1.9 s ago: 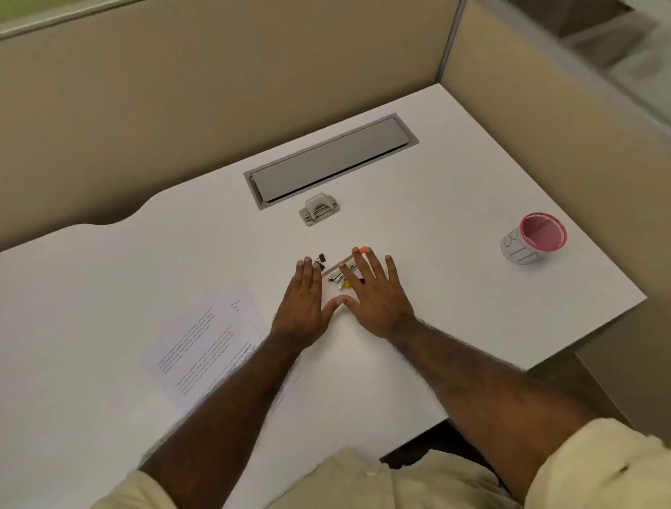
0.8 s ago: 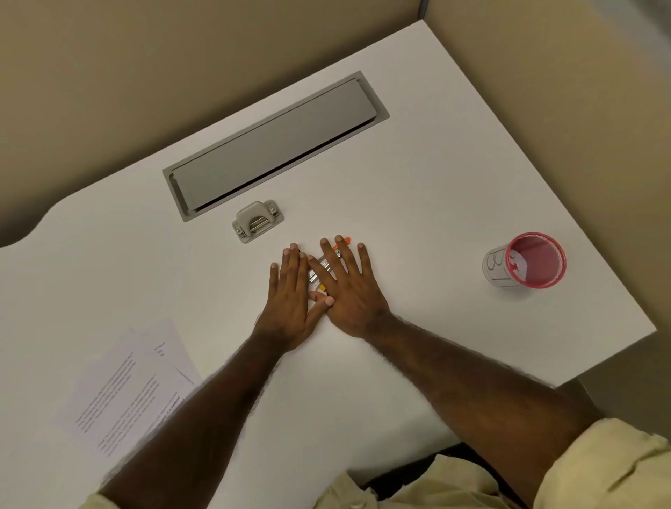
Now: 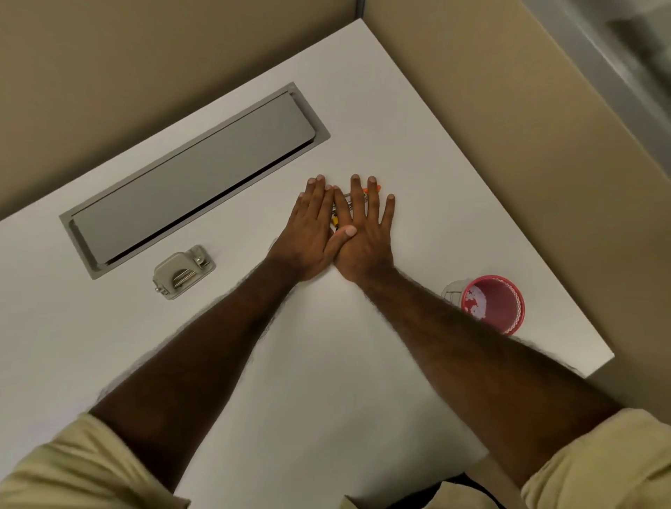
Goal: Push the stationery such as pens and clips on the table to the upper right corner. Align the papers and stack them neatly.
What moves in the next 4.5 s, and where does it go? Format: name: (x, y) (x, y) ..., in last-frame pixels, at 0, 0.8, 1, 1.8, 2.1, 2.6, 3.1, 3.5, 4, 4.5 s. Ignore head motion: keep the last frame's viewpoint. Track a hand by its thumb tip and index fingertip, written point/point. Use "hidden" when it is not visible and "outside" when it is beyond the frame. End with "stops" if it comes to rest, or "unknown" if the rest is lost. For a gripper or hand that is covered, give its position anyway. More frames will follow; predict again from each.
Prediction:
bunch of pens and binder clips: (343, 204) (351, 168) stops
stack of printed white papers: (37, 432) (37, 432) (37, 432) (37, 432) (37, 432) (37, 432) (113, 475) (115, 472) (111, 476) (117, 474)
left hand: (350, 225)/(329, 186) (349, 194)/(321, 154) (333, 222)/(301, 179) (207, 413)/(161, 373) (127, 507)/(87, 457) outside outside outside stops
right hand: (323, 224)/(343, 186) (333, 199)/(366, 151) (322, 223)/(362, 170) (200, 417)/(217, 342) (129, 506)/(153, 407) outside/(105, 466) outside/(121, 487) outside/(119, 478) outside outside

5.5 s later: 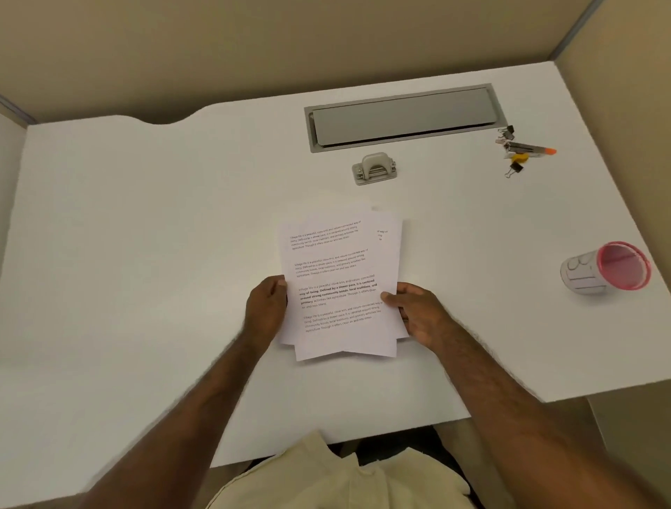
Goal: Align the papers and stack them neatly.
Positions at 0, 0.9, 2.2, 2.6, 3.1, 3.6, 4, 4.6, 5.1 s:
stack of printed white papers: (340, 283) (364, 295) (375, 290) (374, 292) (371, 294) (387, 298) (388, 298) (395, 301) (395, 302)
left hand: (278, 287)/(286, 300) (312, 280)/(317, 261) (305, 297)/(312, 298) (328, 318)/(332, 308) (323, 323)/(323, 311) (330, 322)/(335, 314) (325, 310)/(334, 316) (324, 293)/(305, 276) (324, 296)/(316, 283)
right hand: (381, 299)/(380, 292) (412, 309)/(407, 297) (408, 319)/(407, 308) (398, 327)/(398, 315) (443, 300)/(435, 309) (453, 262)/(449, 255) (449, 269)/(445, 258) (455, 279)/(452, 266) (454, 277)/(453, 266)

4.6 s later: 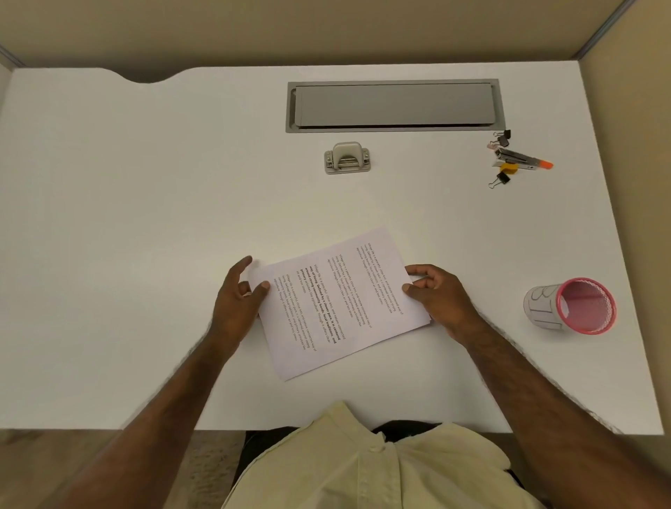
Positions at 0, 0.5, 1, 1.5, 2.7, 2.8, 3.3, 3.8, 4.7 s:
stack of printed white papers: (337, 301) (336, 302) (340, 304) (342, 305) (344, 303) (345, 300) (344, 301) (346, 298) (352, 289)
left hand: (264, 282)/(251, 261) (264, 284)/(260, 270) (266, 284)/(266, 275) (264, 281)/(267, 274) (255, 300)/(261, 292) (256, 313)/(264, 307) (271, 326)/(276, 321) (275, 319)/(279, 315) (286, 324)/(292, 319)
right hand: (405, 289)/(406, 275) (403, 287)/(406, 275) (405, 287)/(406, 279) (407, 277)/(406, 278) (409, 279)/(410, 277) (410, 279)/(410, 276) (411, 278)/(410, 277) (425, 291)/(420, 290) (380, 321)/(376, 311)

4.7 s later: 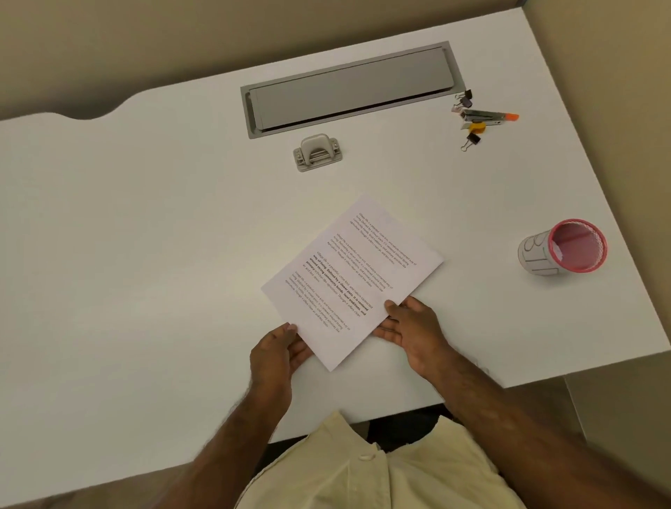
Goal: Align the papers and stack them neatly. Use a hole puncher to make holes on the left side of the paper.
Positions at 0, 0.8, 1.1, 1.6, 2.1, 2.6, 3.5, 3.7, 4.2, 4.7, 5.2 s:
stack of printed white papers: (351, 280) (340, 291) (337, 285) (334, 281) (330, 281) (328, 282) (341, 221) (336, 212) (337, 205) (331, 198) (329, 195)
left hand: (294, 329)/(299, 323) (306, 261)/(317, 264) (305, 267)/(313, 263) (303, 266)/(310, 261) (299, 263)/(307, 261) (295, 260)/(301, 261) (274, 200)/(277, 197) (272, 191)/(272, 191) (257, 192)/(256, 192) (252, 189)/(247, 187) (252, 181)/(248, 178)
right hand: (385, 305)/(379, 296) (385, 291)/(377, 284) (382, 282)/(374, 276) (375, 272)/(373, 268) (375, 282)/(372, 282) (370, 290)/(368, 289) (366, 257)/(364, 256) (357, 249)/(358, 246) (354, 242)/(353, 240) (345, 236)/(345, 234) (340, 234)/(341, 234)

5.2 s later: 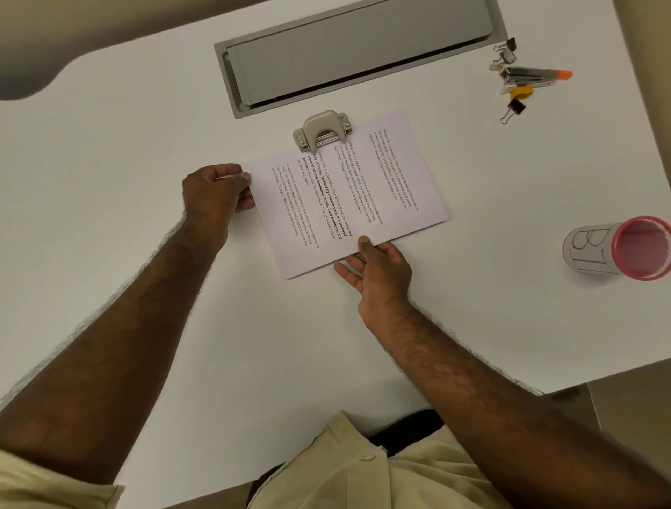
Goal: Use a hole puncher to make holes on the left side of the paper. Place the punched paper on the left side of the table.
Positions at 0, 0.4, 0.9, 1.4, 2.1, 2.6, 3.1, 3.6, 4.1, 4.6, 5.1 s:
stack of printed white papers: (343, 192) (342, 193) (342, 191) (349, 191) (347, 192) (350, 201) (363, 228) (370, 256) (392, 236) (374, 264) (359, 286)
left hand: (246, 178)/(240, 174) (248, 183)/(245, 180) (231, 163)/(238, 167) (340, 152)/(329, 106) (334, 147)/(329, 111) (311, 155)/(322, 106) (314, 163)/(314, 141) (328, 194)/(332, 201) (307, 208)/(307, 202) (282, 277)/(286, 272) (273, 301)/(274, 301)
right hand: (359, 242)/(361, 241) (365, 240)/(364, 241) (365, 243)/(365, 242) (367, 241)/(366, 242) (368, 244)/(367, 243) (372, 250)/(371, 250) (392, 272)/(390, 270) (416, 293)/(416, 299) (457, 268)/(454, 269) (461, 279)/(461, 272) (441, 303)/(444, 280)

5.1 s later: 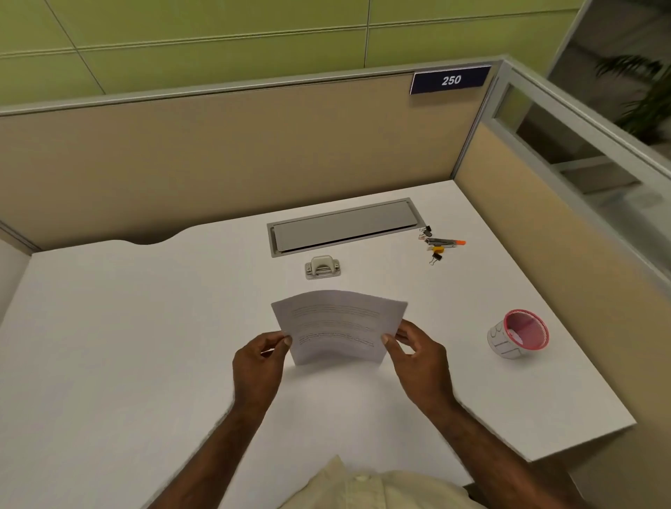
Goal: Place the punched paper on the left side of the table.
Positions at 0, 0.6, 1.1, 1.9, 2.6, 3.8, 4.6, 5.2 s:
stack of printed white papers: (339, 326) (335, 317) (333, 318) (354, 338) (357, 331) (294, 355) (195, 368) (186, 362)
left hand: (286, 339)/(288, 334) (283, 341)/(284, 337) (282, 340)/(281, 336) (302, 367)/(301, 364) (307, 360)/(305, 357) (238, 363)/(240, 359) (144, 383)/(144, 378) (139, 377)/(135, 370)
right hand: (387, 338)/(388, 323) (394, 330)/(385, 328) (390, 331)/(389, 335) (408, 344)/(405, 336) (405, 351)/(403, 350) (344, 355)/(343, 348) (236, 360)/(237, 357) (225, 351)/(224, 348)

